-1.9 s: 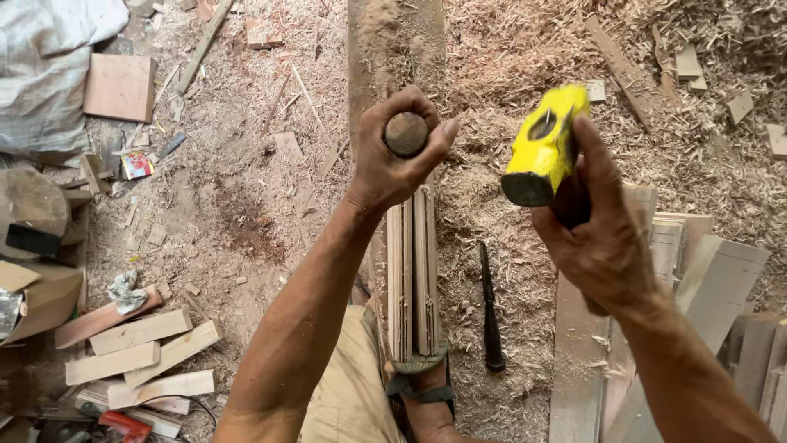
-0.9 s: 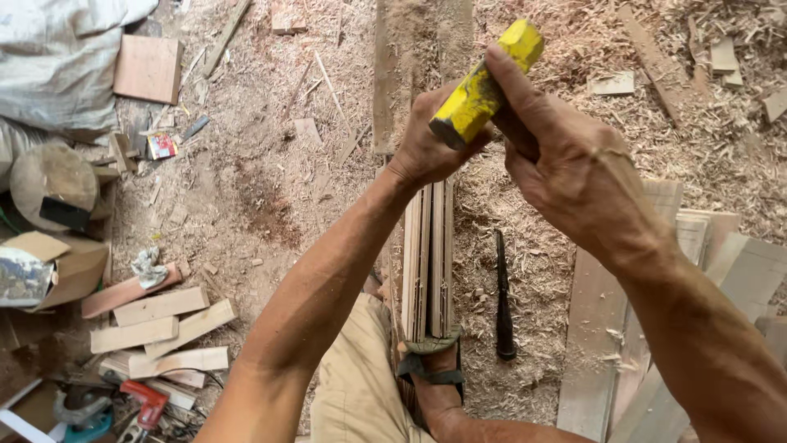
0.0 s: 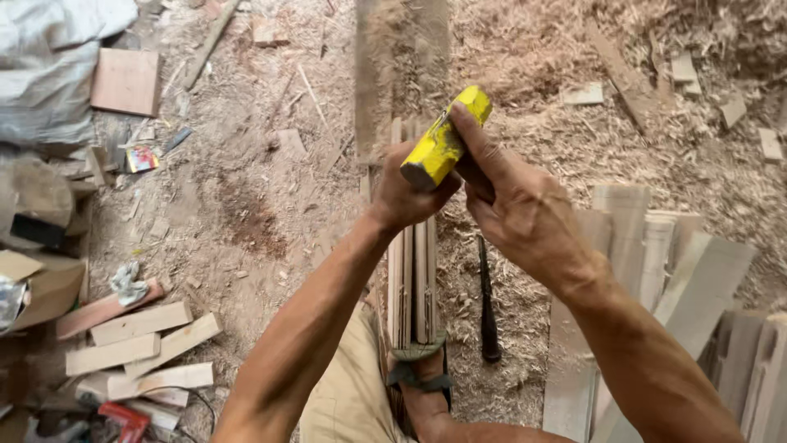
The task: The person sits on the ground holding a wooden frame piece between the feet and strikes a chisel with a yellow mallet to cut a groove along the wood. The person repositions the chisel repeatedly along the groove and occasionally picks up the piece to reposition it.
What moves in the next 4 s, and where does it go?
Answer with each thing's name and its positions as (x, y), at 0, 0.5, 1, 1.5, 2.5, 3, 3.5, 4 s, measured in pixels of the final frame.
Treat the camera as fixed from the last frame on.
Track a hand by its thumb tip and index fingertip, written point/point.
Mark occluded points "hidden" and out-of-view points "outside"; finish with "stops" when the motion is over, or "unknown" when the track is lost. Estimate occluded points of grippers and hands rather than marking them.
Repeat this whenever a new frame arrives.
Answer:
yellow-headed mallet with wooden handle: (444, 139) (524, 136) (491, 77) (427, 81) (574, 98) (443, 87) (438, 121) (541, 97)
wide-bladed black chisel: hidden (398, 64) (424, 97) (425, 93) (426, 83) (418, 146) (410, 208) (419, 81)
left hand: (462, 170)/(461, 148) (447, 65)/(430, 68) (462, 99)/(453, 94) (446, 107)/(445, 100) (471, 81)/(443, 86) (449, 113)/(444, 91) (436, 169)/(424, 176) (461, 82)/(435, 92)
right hand: (477, 185)/(471, 116) (516, 185)/(560, 104) (491, 130)/(509, 59) (462, 128)/(448, 42) (545, 162)/(663, 79) (468, 134)/(464, 51) (477, 169)/(466, 95) (539, 154)/(614, 65)

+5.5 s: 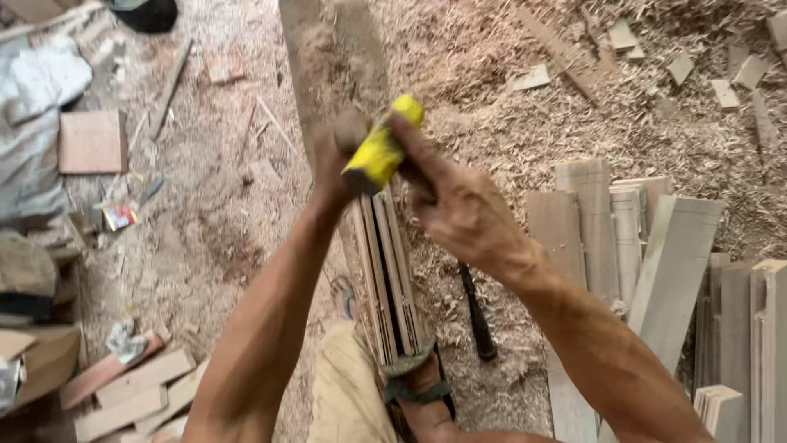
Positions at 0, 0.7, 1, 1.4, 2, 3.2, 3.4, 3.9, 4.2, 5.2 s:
yellow-headed mallet with wooden handle: (382, 148) (596, 124) (600, 137) (610, 123) (655, 132) (405, 68) (384, 143) (484, 124) (526, 130) (519, 28)
wide-bladed black chisel: (350, 129) (475, 256) (493, 270) stops
narrow-bladed black chisel: (475, 308) (475, 308) (475, 308) (467, 299) (292, 125) (333, 148) (340, 152) (368, 172) (361, 184) (344, 88)
left hand: (383, 122)/(372, 126) (503, 310)/(509, 308) (498, 339)/(514, 324) (494, 340)/(508, 333) (302, 82)/(312, 103) (396, 128)/(384, 140) (392, 122)/(375, 130) (404, 135)/(392, 164) (409, 162)/(402, 190) (355, 13)/(350, 35)
right hand: (422, 186)/(405, 119) (541, 176)/(630, 106) (542, 184)/(636, 118) (545, 172)/(597, 117) (567, 187)/(606, 157) (441, 154)/(414, 66) (433, 180)/(412, 106) (477, 180)/(520, 83) (502, 181)/(564, 82) (481, 64)/outside

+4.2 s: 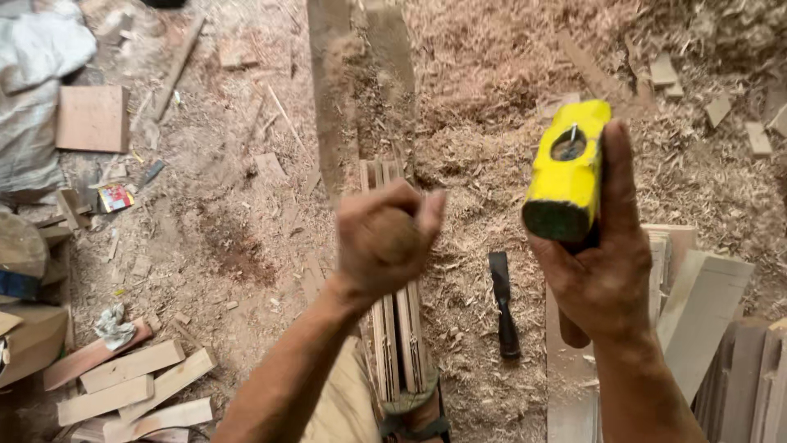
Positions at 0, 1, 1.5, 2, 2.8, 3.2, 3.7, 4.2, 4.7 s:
yellow-headed mallet with wooden handle: (567, 172) (563, 53) (528, 46) (497, 40) (395, 44) (501, 160) (473, 212) (478, 201) (474, 213)
narrow-bladed black chisel: (395, 237) (368, 97) (376, 105) (371, 58) (375, 76) (369, 66) (372, 80) (360, 83) (364, 79)
left hand: (434, 189)/(423, 217) (385, 14)/(376, 37) (398, 41)/(392, 61) (393, 38)/(389, 56) (398, 60)/(395, 69) (384, 67)/(356, 33) (395, 65)/(366, 40) (373, 73)/(354, 53) (374, 69)/(357, 52)
right hand: (530, 219)/(621, 132) (515, 85)/outside unknown

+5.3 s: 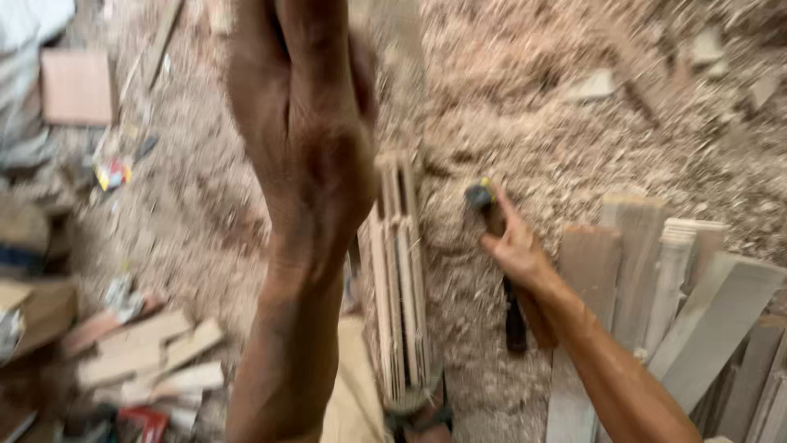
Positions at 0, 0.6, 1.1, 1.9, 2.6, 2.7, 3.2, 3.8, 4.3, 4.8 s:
yellow-headed mallet with wooden handle: (484, 202) (515, 169) (535, 154) (449, 166) (548, 157) (548, 157) (589, 150) (433, 28) (407, 78) (452, 105)
narrow-bladed black chisel: (354, 252) (307, 177) (395, 168) (376, 108) (359, 245) (283, 305) (390, 159) hidden hidden (371, 58)
left hand: (323, 27)/(382, 36) (322, 139)/(338, 158) (434, 155)/(421, 167) (421, 111)/(411, 134) (431, 202)/(414, 243) (419, 176)/(412, 215) (429, 128)/(410, 173) (429, 91)/(422, 98) (425, 114)/(420, 104) (414, 39)/(410, 64)
right hand: (485, 242)/(496, 183) (499, 219)/(536, 135) (475, 204)/(459, 123) (482, 212)/(487, 134) (521, 209)/(600, 114) (518, 203)/(588, 108) (553, 206)/(649, 115) (537, 109)/(496, 20) (489, 119)/outside (476, 167)/(500, 64)

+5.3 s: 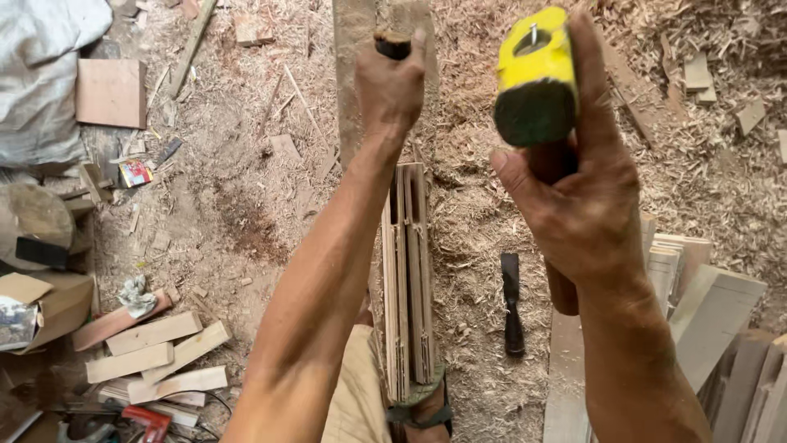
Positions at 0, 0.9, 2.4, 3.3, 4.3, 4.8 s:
yellow-headed mallet with wooden handle: (537, 86) (534, 134) (485, 172) (406, 283) (452, 278) (570, 288)
narrow-bladed black chisel: (392, 53) (383, 45) (380, 46) (426, 119) (448, 142) (446, 160)
left hand: (417, 29)/(410, 62) (410, 37)/(405, 60) (410, 24)/(401, 53) (462, 110)/(442, 123) (486, 123)/(465, 142) (484, 140)/(462, 155)
right hand: (496, 158)/(587, 47) (496, 192)/(569, 87) (484, 218)/(512, 135) (460, 297)/(401, 268) (506, 315)/(457, 261) (565, 334)/(610, 266)

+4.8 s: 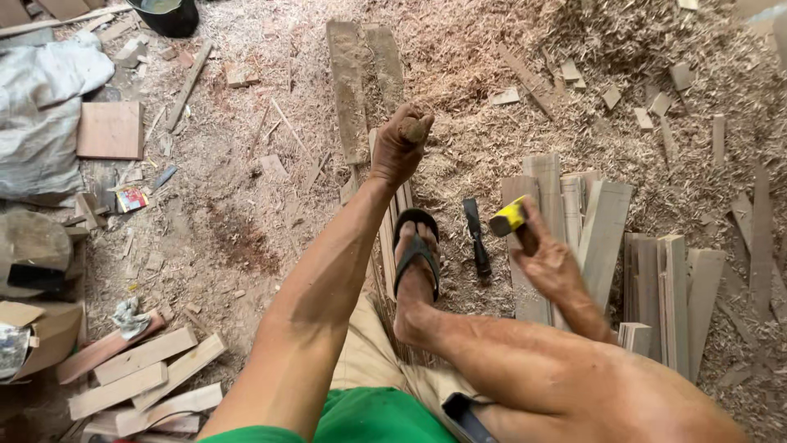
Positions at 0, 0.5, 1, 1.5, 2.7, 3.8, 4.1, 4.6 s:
yellow-headed mallet with wooden handle: (512, 219) (474, 279) (433, 30) (423, 112) (466, 117) (438, 103) (403, 149) (476, 126)
narrow-bladed black chisel: (412, 130) (397, 165) (376, 103) (359, 98) (342, 104) (370, 135) (375, 142) (400, 129)
left hand: (435, 113)/(422, 126) (428, 149)/(408, 164) (403, 98)/(398, 109) (375, 86)/(366, 95) (367, 81)/(368, 99) (412, 141)/(410, 131) (402, 126)/(397, 131) (430, 108)/(425, 127)
right hand: (514, 254)/(534, 197) (480, 306)/(497, 260) (442, 79)/(448, 10) (432, 147)/(431, 83) (448, 156)/(474, 93) (451, 156)/(464, 83) (430, 174)/(418, 124) (464, 160)/(498, 94)

